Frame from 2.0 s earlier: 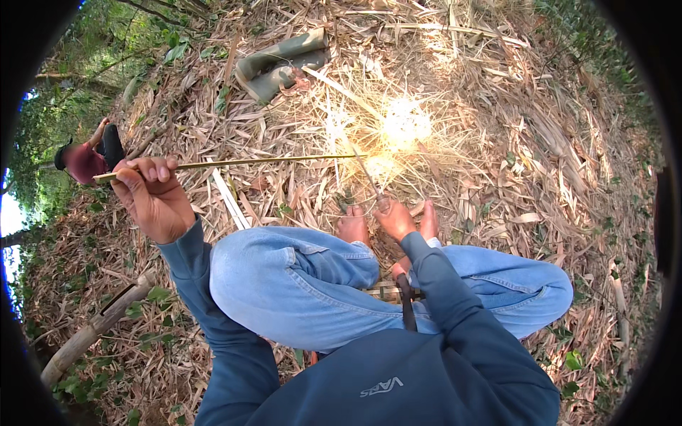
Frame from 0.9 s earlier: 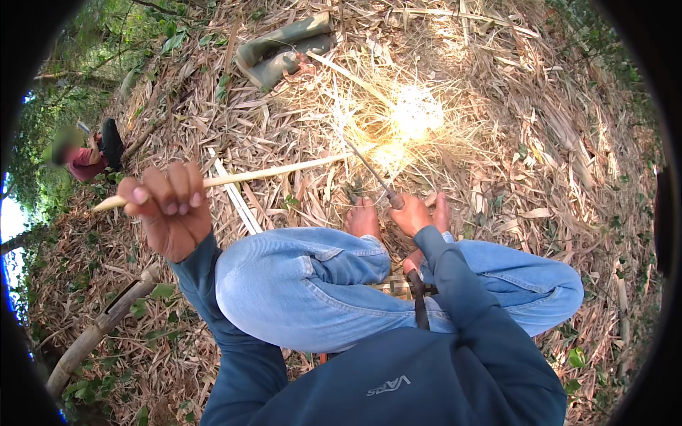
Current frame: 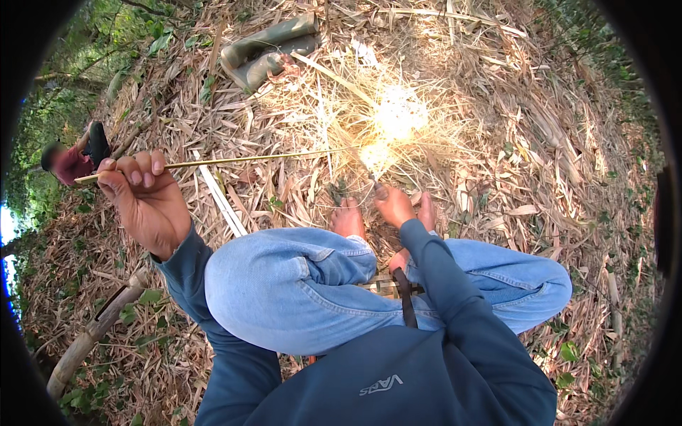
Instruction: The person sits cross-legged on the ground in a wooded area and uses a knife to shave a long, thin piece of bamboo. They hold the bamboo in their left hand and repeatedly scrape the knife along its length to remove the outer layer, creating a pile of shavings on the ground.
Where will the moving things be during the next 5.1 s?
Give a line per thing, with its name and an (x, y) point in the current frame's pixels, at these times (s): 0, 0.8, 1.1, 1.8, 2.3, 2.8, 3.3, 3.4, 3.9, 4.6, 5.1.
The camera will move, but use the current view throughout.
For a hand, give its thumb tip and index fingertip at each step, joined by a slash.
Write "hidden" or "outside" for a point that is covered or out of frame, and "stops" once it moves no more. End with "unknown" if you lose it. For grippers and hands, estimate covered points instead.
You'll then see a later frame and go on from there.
long thin bamboo strip: (218, 161) (217, 171) (217, 173) (212, 186) (174, 215) (340, 104) (400, 176) (396, 176) (272, 101) (241, 85) (255, 118)
long knife with wooden handle: (368, 170) (359, 177) (366, 173) (376, 168) (367, 168) (367, 170) (366, 172) (365, 173) (368, 172) (379, 195) (384, 187)
left hand: (100, 185)/(110, 167) (95, 207)/(104, 196) (99, 208)/(108, 196) (80, 236)/(86, 228) (27, 291)/(28, 276) outside (393, 267)/(414, 263) (398, 267)/(416, 264) (249, 56)/(248, 9) (146, 50)/(175, 33) (144, 97)/(185, 82)
right hand: (376, 199)/(384, 199) (369, 207)/(376, 203) (377, 205)/(382, 205) (379, 201)/(385, 202) (376, 192)/(399, 173) (375, 210)/(375, 220) (405, 188)/(396, 201) (397, 193)/(390, 194) (382, 204)/(394, 191) (392, 253)/(394, 243) (388, 267)/(396, 248)

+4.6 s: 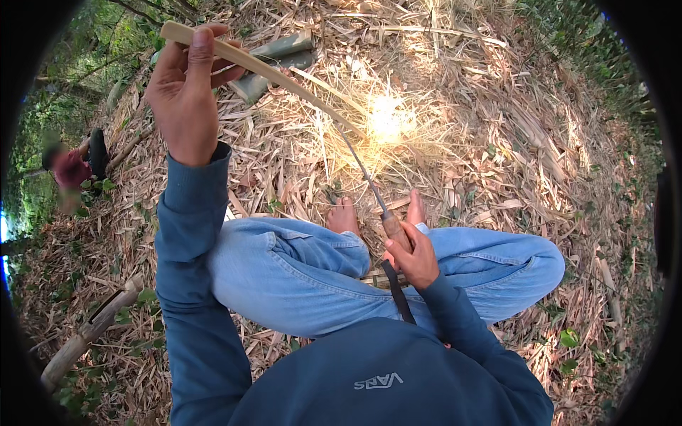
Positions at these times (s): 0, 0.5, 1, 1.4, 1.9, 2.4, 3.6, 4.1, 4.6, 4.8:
long thin bamboo strip: (272, 75) (281, 99) (283, 127) (278, 127) (277, 123) (274, 114) (272, 113) (274, 119) (278, 118) (279, 112)
long knife with wooden handle: (373, 186) (378, 176) (357, 185) (318, 169) (375, 167) (353, 168) (345, 172) (310, 158) (375, 166) (348, 154)
left hand: (205, 35)/(222, 29) (199, 69)/(229, 66) (190, 115)/(216, 106) (176, 117)/(201, 104) (170, 109)/(194, 99) (170, 98)/(187, 94) (171, 103)/(196, 93) (175, 105)/(200, 97) (176, 101)/(198, 93) (174, 96)/(194, 89)
right hand: (387, 237)/(389, 231) (384, 248)/(391, 232) (359, 216)/(362, 211) (356, 217)/(359, 211) (375, 195)/(379, 196) (355, 197)/(360, 196) (354, 200)/(356, 196) (349, 206)/(350, 201) (372, 191)/(373, 195) (367, 194)/(371, 194)

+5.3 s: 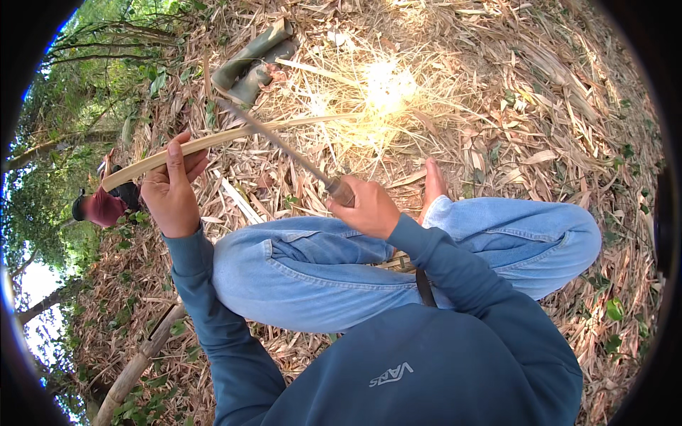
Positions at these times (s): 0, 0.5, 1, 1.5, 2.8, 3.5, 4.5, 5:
long thin bamboo strip: (229, 135) (228, 141) (232, 136) (235, 139) (217, 140) (202, 148) (214, 145) (216, 139)
long knife with wooden handle: (293, 154) (336, 160) (341, 141) (351, 139) (377, 138) (374, 147) (325, 161) (307, 155)
left hand: (172, 145)/(185, 136) (177, 146)/(193, 140) (177, 141)/(193, 134) (181, 142)/(195, 136) (171, 146)/(181, 135) (148, 157)/(163, 148) stops
right hand: (340, 201)/(347, 195) (349, 193)/(356, 189) (362, 184)/(368, 180) (370, 177)/(376, 176) (382, 170)/(390, 174) (379, 178)/(387, 181) (346, 195)/(354, 195) (349, 195)/(353, 188)

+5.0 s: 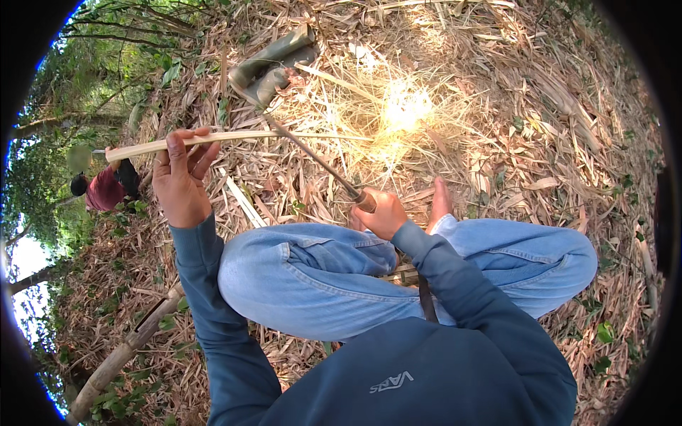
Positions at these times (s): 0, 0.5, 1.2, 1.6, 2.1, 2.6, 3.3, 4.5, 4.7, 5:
long thin bamboo strip: (240, 134) (244, 138) (241, 133) (234, 129) (219, 134) (220, 135) (237, 138) (246, 133) stops
long knife with wooden handle: (321, 162) (353, 159) (366, 154) (360, 153) (386, 163) (388, 159) (342, 167) (339, 157) (340, 160) (329, 156)
left hand: (169, 139)/(189, 134) (172, 133)/(194, 130) (177, 129)/(198, 129) (180, 124)/(202, 125) (176, 128)/(197, 126) (177, 134)/(188, 126) (189, 139)/(195, 130) (194, 133)/(202, 125) stops
right hand: (359, 206)/(363, 200) (370, 197)/(376, 195) (379, 195)/(386, 194) (382, 194)/(390, 194) (389, 197)/(396, 202) (393, 179)/(395, 186) (360, 207)/(366, 203) (358, 201)/(363, 198) (358, 204)/(364, 201) (365, 205)/(371, 201)

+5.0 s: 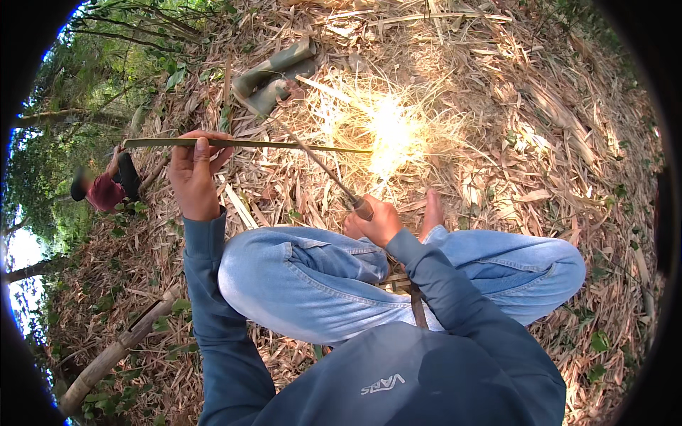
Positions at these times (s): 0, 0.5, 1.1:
long knife with wooden handle: (325, 167) (385, 182) (381, 177)
right hand: (358, 215)/(364, 211) (381, 206)/(387, 208) (382, 205)/(387, 210)

